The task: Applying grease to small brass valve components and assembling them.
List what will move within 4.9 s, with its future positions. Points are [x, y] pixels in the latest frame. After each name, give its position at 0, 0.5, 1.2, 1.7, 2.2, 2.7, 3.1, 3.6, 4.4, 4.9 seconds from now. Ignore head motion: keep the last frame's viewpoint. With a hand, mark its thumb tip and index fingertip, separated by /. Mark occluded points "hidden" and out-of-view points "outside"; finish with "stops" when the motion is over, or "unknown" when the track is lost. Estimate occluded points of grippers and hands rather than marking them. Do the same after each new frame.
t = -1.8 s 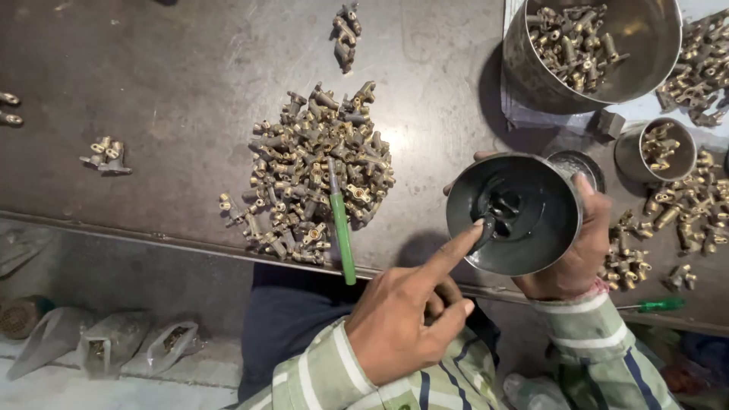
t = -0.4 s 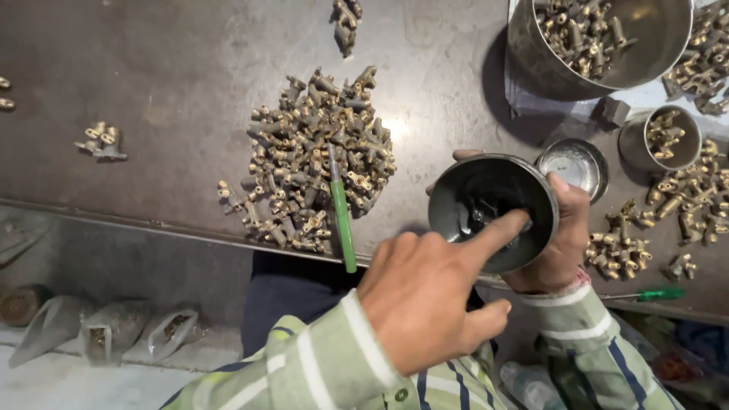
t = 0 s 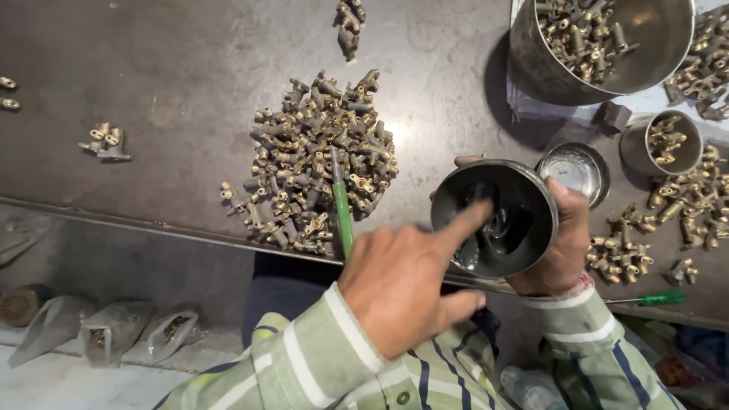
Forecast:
round steel grease tin: [494, 218] [486, 229] [476, 227] [486, 219] [496, 204] [508, 199] [506, 198] [495, 190] [502, 175] [497, 180]
left hand: [476, 304]/[477, 201] [481, 341]/[476, 231] [449, 316]/[457, 214] [440, 321]/[444, 213] [476, 340]/[473, 240] [489, 359]/[491, 247] [445, 288]/[456, 207] [470, 309]/[451, 210] [474, 301]/[448, 192] [466, 296]/[455, 178]
right hand: [558, 177]/[468, 164] [543, 181]/[450, 176] [526, 182]/[443, 177] [543, 173]/[458, 170] [565, 174]/[509, 162] [581, 176]/[514, 155] [578, 176]/[526, 165] [569, 176]/[524, 160] [575, 166]/[525, 145] [567, 172]/[518, 154]

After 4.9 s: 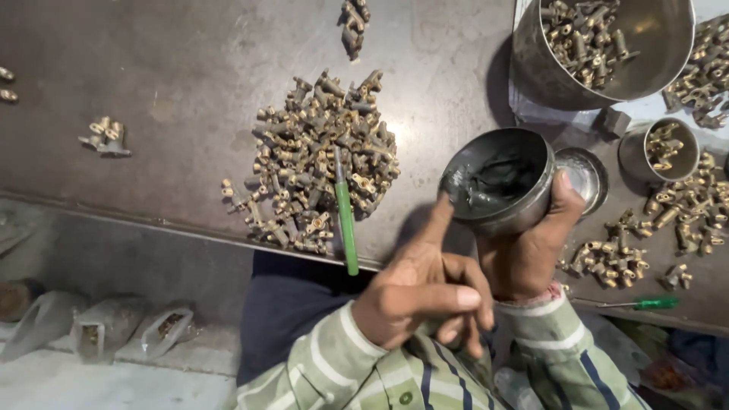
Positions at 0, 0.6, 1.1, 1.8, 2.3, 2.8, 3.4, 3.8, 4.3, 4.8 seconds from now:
round steel grease tin: [499, 180] [511, 164] [509, 163] [512, 165] [520, 169] [522, 161] [503, 209] [531, 204] [490, 237] [504, 224]
left hand: [469, 294]/[457, 177] [444, 253]/[462, 162] [452, 271]/[461, 180] [484, 285]/[476, 173] [447, 253]/[458, 158] [448, 272]/[491, 198] [423, 262]/[481, 186] [391, 261]/[415, 185] [389, 244]/[444, 246] [414, 293]/[471, 206]
right hand: [568, 173]/[520, 155] [592, 163]/[537, 139] [591, 160]/[532, 136] [590, 160]/[532, 143] [598, 147]/[527, 123] [596, 144]/[550, 137] [571, 159]/[536, 165] [599, 138]/[483, 143] [502, 287]/[463, 184] [567, 164]/[469, 169]

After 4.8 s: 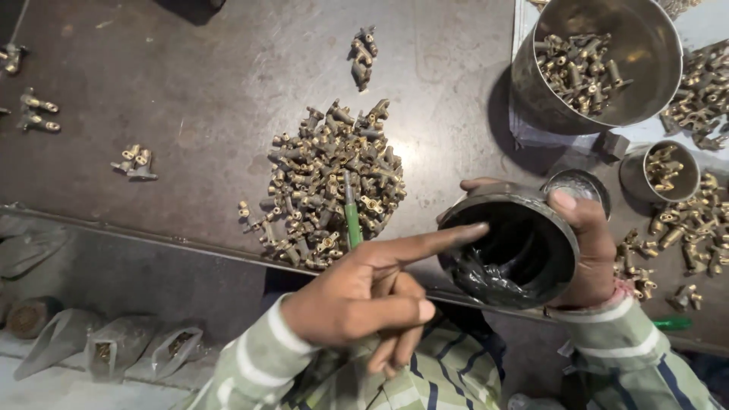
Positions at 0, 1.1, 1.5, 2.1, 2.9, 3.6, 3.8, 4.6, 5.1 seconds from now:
round steel grease tin: [509, 245] [539, 217] [535, 226] [531, 241] [529, 225] [496, 252] [531, 229] [494, 214] [491, 204]
left hand: [422, 309]/[475, 227] [410, 268]/[477, 211] [430, 295]/[474, 239] [432, 287]/[471, 251] [414, 285]/[468, 215] [405, 244]/[434, 246] [401, 264]/[417, 202] [474, 327]/[474, 233] [459, 342]/[482, 242]
right hand: [566, 189]/[475, 192] [615, 162]/[519, 154] [604, 171]/[510, 160] [600, 183]/[491, 174] [602, 172]/[505, 163] [536, 246]/[479, 192] [608, 184]/[503, 161] [562, 180]/[512, 172] [558, 175]/[499, 163]

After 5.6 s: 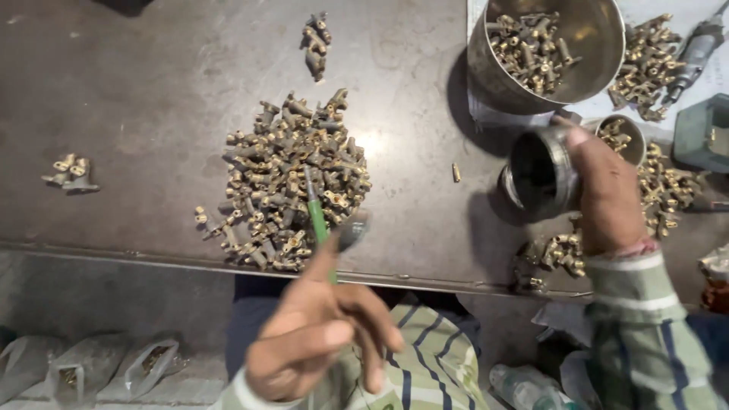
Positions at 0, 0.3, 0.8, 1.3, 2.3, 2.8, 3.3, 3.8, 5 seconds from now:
green-handled tool with thick metal shaft: [319, 225] [319, 225] [319, 225] [306, 226] [326, 292] [291, 329] [358, 275] [470, 307] [463, 331]
brass valve body: hidden hidden hidden hidden [390, 233] [328, 283] hidden hidden [468, 295]
small tapered brass valve plug: hidden hidden hidden hidden hidden hidden [378, 210] [409, 226] [396, 253]
left hand: [338, 334]/[365, 213] [330, 300]/[312, 202] [335, 261]/[269, 224] [307, 257]/[247, 228] [306, 326]/[321, 266] [290, 338]/[263, 302] [349, 284]/[323, 236] [383, 312]/[372, 251] [381, 315]/[378, 260]
right hand: [581, 135]/[554, 122] [516, 175]/[542, 139] [498, 159]/[508, 146] [358, 184]/[363, 173] [395, 237]/[392, 230] [382, 231]/[368, 220] [417, 216]/[397, 207] [448, 264]/[425, 245] [429, 301]/[414, 255]

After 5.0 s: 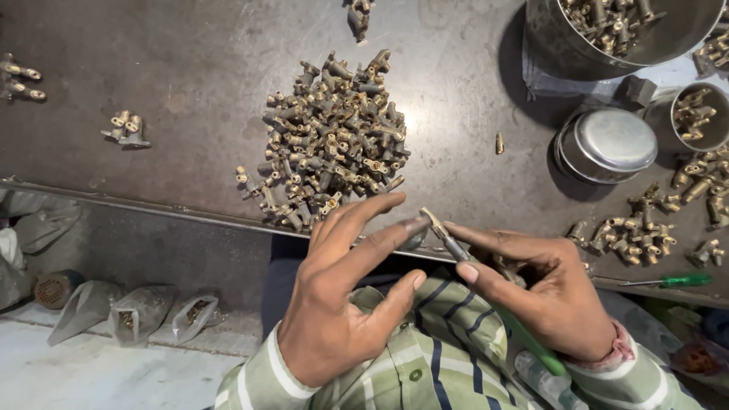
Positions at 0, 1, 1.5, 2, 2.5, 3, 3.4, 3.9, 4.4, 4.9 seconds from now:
green-handled tool with thick metal shaft: [501, 307] [408, 231] [382, 238] [391, 239] [408, 250] [396, 231] [405, 242] [410, 245] [409, 276] [393, 240]
brass valve body: [509, 271] [486, 190] [458, 196] [465, 196] [466, 191] [463, 188] [476, 195] [471, 195] [505, 186] [468, 197]
small tapered brass valve plug: [434, 223] [468, 199] hidden hidden hidden hidden hidden hidden [467, 218] [470, 205]
left hand: [417, 283]/[418, 226] [399, 240]/[386, 205] [372, 241]/[359, 194] [380, 240]/[368, 200] [399, 254]/[392, 220] [402, 235]/[387, 192] [406, 242]/[388, 196] [406, 245]/[390, 202] [410, 262]/[414, 230] [407, 243]/[387, 189]
right hand: [466, 274]/[453, 227] [512, 169]/[490, 156] [480, 201]/[467, 172] [482, 191]/[463, 175] [487, 187]/[471, 174] [490, 183]/[475, 176] [493, 192]/[468, 179] [483, 196]/[471, 183] [519, 191]/[510, 185] [488, 213]/[464, 185]

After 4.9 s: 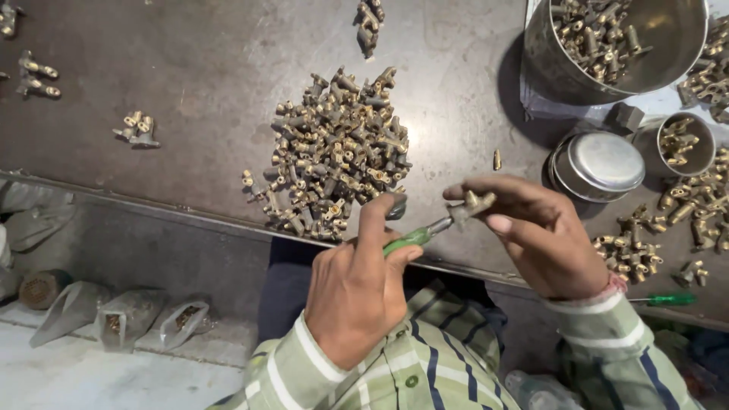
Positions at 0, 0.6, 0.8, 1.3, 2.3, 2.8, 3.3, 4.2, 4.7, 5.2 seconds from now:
green-handled tool with thick metal shaft: [399, 245] [422, 261] [433, 255] [536, 297] [526, 321] [394, 224] [424, 226] [405, 224] [414, 247] [410, 242]
brass valve body: [470, 208] [552, 187] [482, 276] [497, 275] [531, 273] [480, 212] [514, 171] [477, 185] [482, 197] [527, 165]
small tapered brass valve plug: [472, 216] [476, 202] [479, 193] [472, 198] [457, 220] [466, 153] [493, 183] hidden hidden [480, 188]
left hand: [412, 249]/[396, 196] [424, 252]/[401, 196] [435, 253]/[408, 198] [420, 273]/[411, 204] [416, 276]/[445, 226] [379, 240]/[366, 209] [401, 247]/[395, 220] [376, 244]/[376, 222] [394, 257]/[378, 221] [397, 254]/[388, 228]
right hand: [489, 224]/[466, 197] [578, 166]/[552, 164] [474, 239]/[454, 234] [516, 245]/[501, 221] [493, 268]/[478, 234] [485, 187]/[464, 175] [538, 157]/[513, 156] [505, 188]/[485, 180] [500, 190]/[487, 183] [550, 164]/[532, 171]

